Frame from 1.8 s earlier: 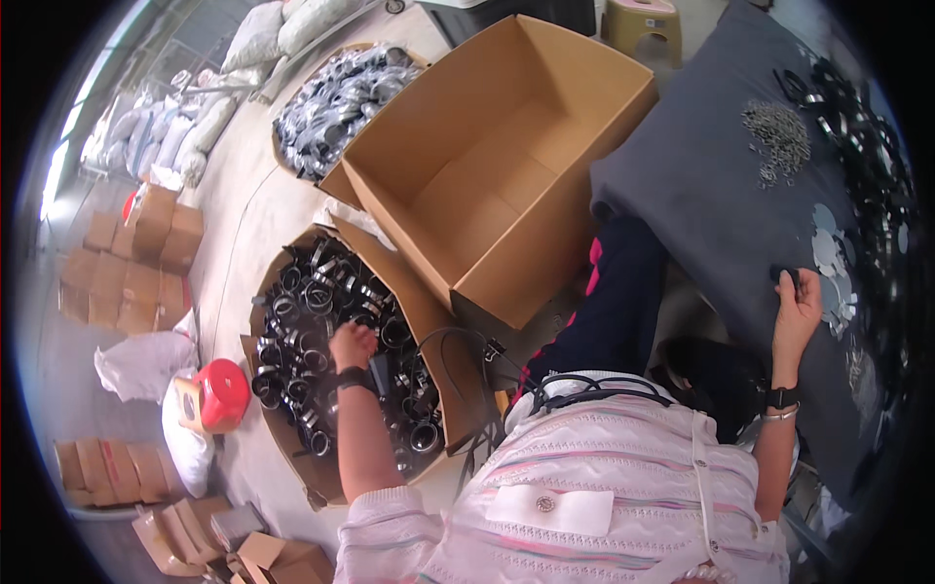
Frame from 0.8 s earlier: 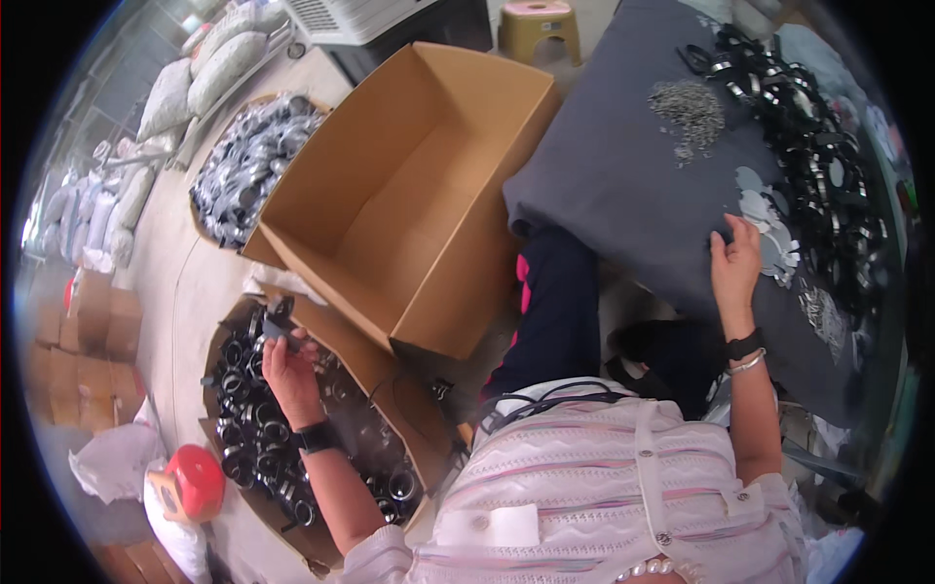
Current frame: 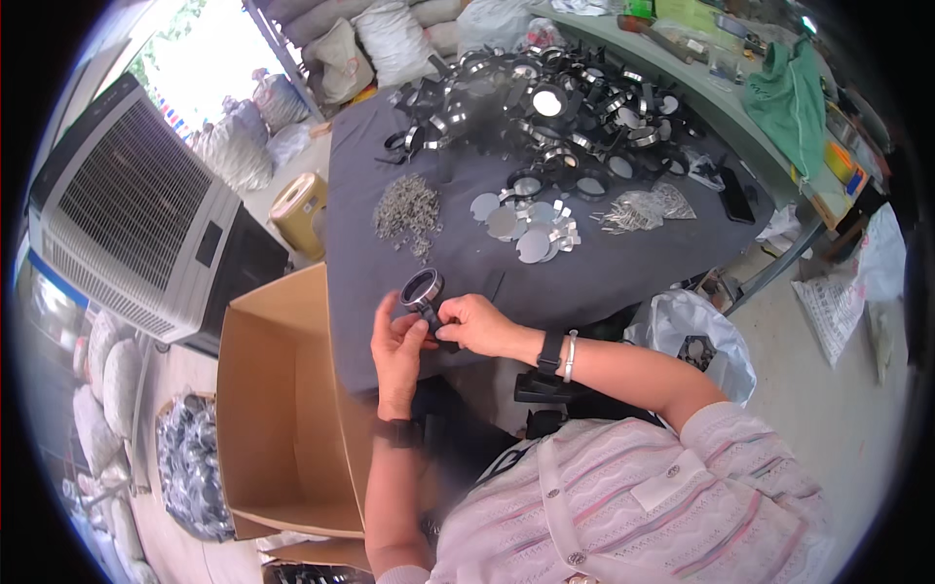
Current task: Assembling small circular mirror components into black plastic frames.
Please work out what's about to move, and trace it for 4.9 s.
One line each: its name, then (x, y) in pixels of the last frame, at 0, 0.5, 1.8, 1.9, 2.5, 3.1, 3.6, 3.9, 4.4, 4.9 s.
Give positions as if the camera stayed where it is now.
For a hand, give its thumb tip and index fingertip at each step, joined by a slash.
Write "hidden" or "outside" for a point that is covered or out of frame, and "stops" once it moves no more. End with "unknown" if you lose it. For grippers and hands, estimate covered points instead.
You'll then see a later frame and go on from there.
round mirror-like metal disc with tab: hidden hidden (438, 272) (415, 277) (410, 286) stops
tiny metal spring: hidden hidden hidden hidden hidden hidden hidden (439, 265) (421, 302) (417, 302)
right hand: (440, 331)/(449, 329) (536, 252)/(534, 243) (469, 284)/(467, 277) (442, 287)/(440, 281) (436, 306)/(431, 299) (430, 261)/(435, 254) (450, 266)/(448, 267) (450, 262)/(448, 258) (431, 295)/(433, 291) (429, 304)/(428, 298)

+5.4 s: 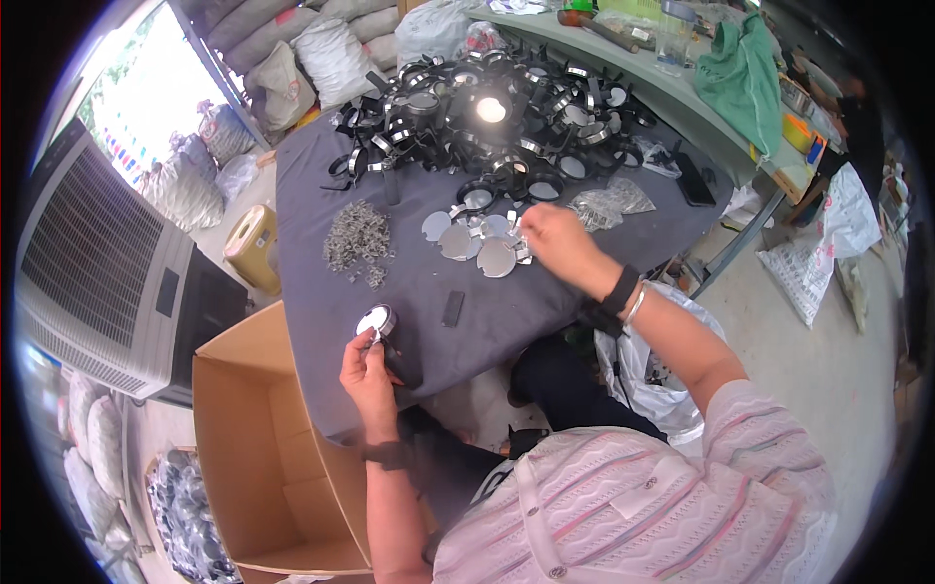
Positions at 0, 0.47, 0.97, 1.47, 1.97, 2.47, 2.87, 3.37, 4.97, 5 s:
small flat black rectangular tool: (453, 308) (453, 308) (453, 308) (453, 308) hidden hidden hidden hidden (393, 328) (392, 328)
thin metal hinge pin: hidden hidden (453, 269) (382, 333) (382, 334) (384, 333) (381, 333) (385, 342) hidden hidden
right hand: (526, 232)/(526, 229) (546, 221)/(546, 221) (467, 268)/(464, 263) (396, 332)/(391, 332) (396, 329)/(390, 331) (397, 328)/(392, 331) (387, 327)/(385, 327) (392, 341)/(388, 326) (392, 342)/(383, 332) (393, 342)/(382, 331)

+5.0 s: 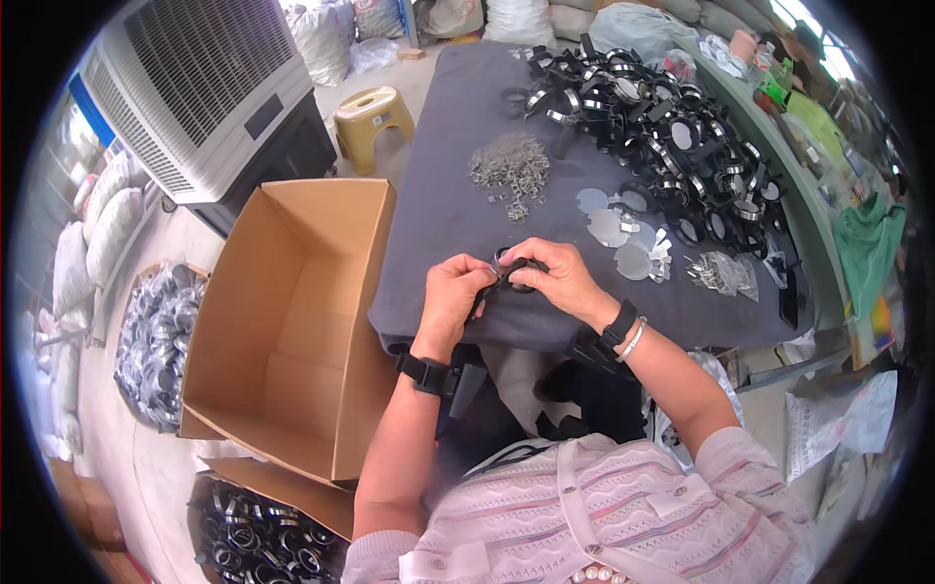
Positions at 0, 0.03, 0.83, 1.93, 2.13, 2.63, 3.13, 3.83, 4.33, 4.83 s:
black plastic ring frame with handle and chrome rim: (505, 273) (504, 273) (488, 278) hidden hidden hidden hidden hidden hidden hidden
small flat black rectangular tool: (526, 266) (524, 266) (493, 254) (574, 282) (593, 278) (580, 281) stops
black plastic ring frame with handle and chrome rim: hidden hidden hidden hidden hidden hidden hidden hidden (254, 449) (452, 338)
left hand: (489, 272)/(490, 274) (489, 272)/(490, 274) (488, 281)/(475, 276) (318, 258)/(315, 245) (216, 409)/(217, 396) (308, 269)/(315, 260) (331, 209)/(338, 205) (344, 189)/(352, 189) (219, 426)/(228, 422) (434, 283)/(430, 304)
right hand: (512, 279)/(508, 264) (512, 278)/(508, 262) (489, 271)/(493, 258) (559, 284)/(571, 282) (578, 283)/(588, 281) (557, 292)/(568, 285) (553, 291)/(559, 279) (549, 287)/(554, 260) (578, 286)/(583, 276) (512, 334)/(515, 293)

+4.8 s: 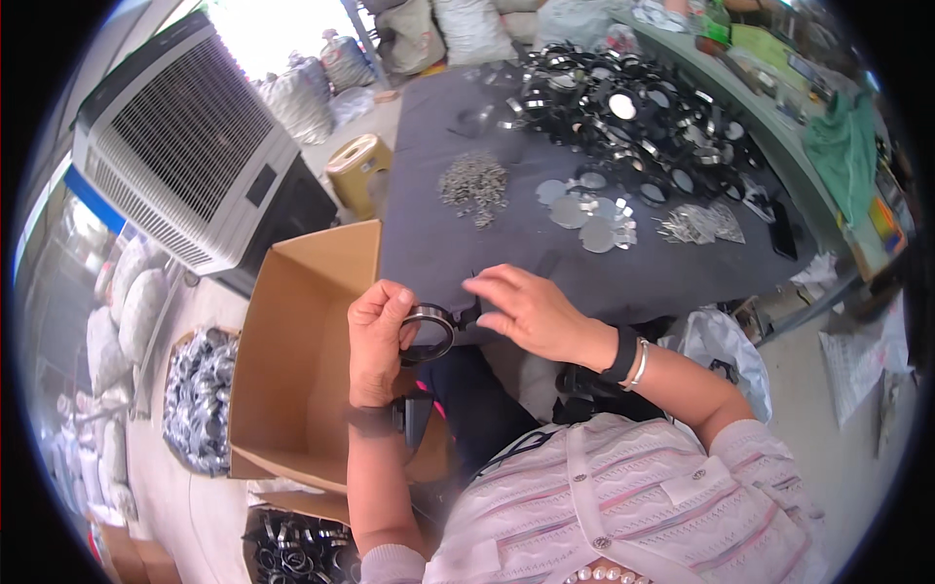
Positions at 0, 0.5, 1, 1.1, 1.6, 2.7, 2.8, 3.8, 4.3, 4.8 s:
black plastic ring frame with handle and chrome rim: (430, 330) (459, 271) (472, 257) stops
round mirror-like metal disc with tab: (551, 191) (551, 191) (551, 191) (551, 188) (551, 179) (472, 230) (467, 226) (451, 243) (450, 242) (460, 243)
left hand: (406, 288)/(407, 306) (415, 265)/(429, 258) (480, 273)/(466, 249) (477, 275)/(461, 250) (479, 275)/(464, 249) (483, 275)/(458, 246) (483, 275)/(456, 244) (489, 278)/(471, 250) (488, 277)/(475, 253) (477, 272)/(473, 255)
right hand: (483, 319)/(476, 283) (494, 312)/(511, 300) (509, 254)/(510, 247) (543, 203)/(542, 196) (582, 185)/(579, 175) (502, 245)/(504, 239) (498, 242)/(499, 236) (486, 263)/(481, 255) (488, 263)/(483, 256) (500, 209)/(500, 210)

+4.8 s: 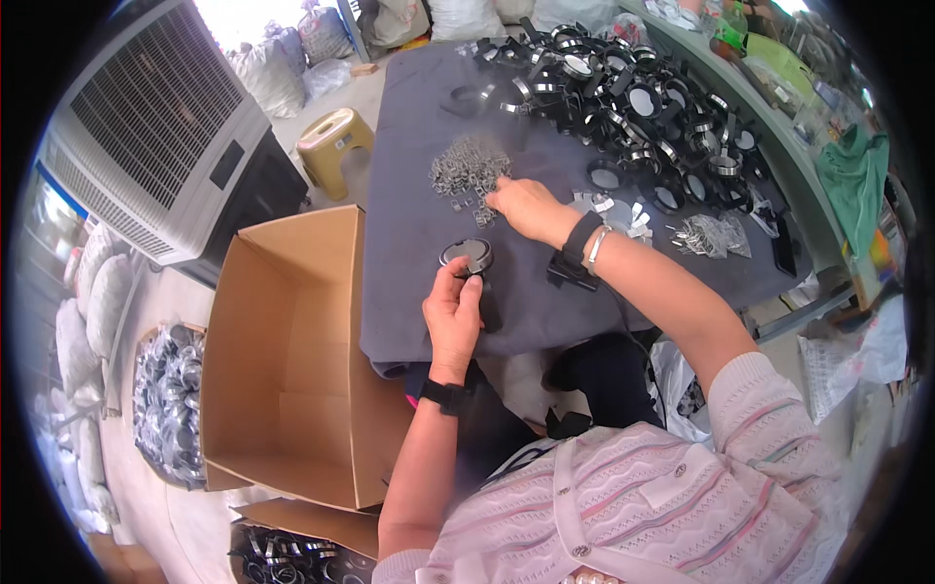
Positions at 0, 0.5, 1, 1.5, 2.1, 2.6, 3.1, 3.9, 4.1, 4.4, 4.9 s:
tiny metal spring: hidden hidden (508, 210) (475, 266) (471, 268) (468, 273) (468, 276) hidden hidden hidden hidden
left hand: (475, 280)/(470, 260) (469, 278)/(472, 263) (471, 275)/(474, 264) (466, 273)/(470, 262) (470, 275)/(475, 262) (474, 274)/(474, 260) (476, 275)/(477, 264) (450, 276)/(454, 268) stops
right hand: (499, 205)/(498, 206) (510, 203)/(508, 204) (511, 207)/(515, 207) (489, 260)/(493, 257) (490, 276)/(490, 274) (483, 271)/(487, 270) (480, 270)/(485, 271) (647, 233)/(647, 229) (664, 239)/(664, 236) stops

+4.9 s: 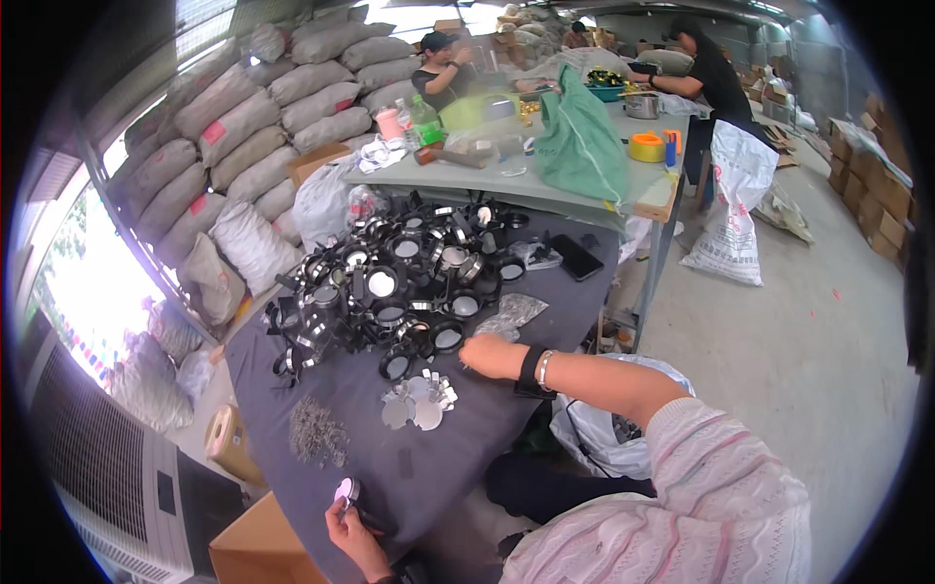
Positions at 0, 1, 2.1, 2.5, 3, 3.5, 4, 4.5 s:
small flat black rectangular tool: (406, 463) (406, 463) (406, 463) (406, 463) (406, 463) (406, 463) (412, 468) (362, 508)
thin metal hinge pin: hidden (462, 359) (357, 499) (351, 499) hidden hidden hidden hidden
right hand: (473, 363)/(476, 360) (465, 358)/(460, 357) (361, 493)/(361, 496) (354, 493)/(352, 491) (358, 512)/(357, 496) (365, 464)/(364, 461) (423, 460)/(414, 458) (379, 504)/(371, 497)

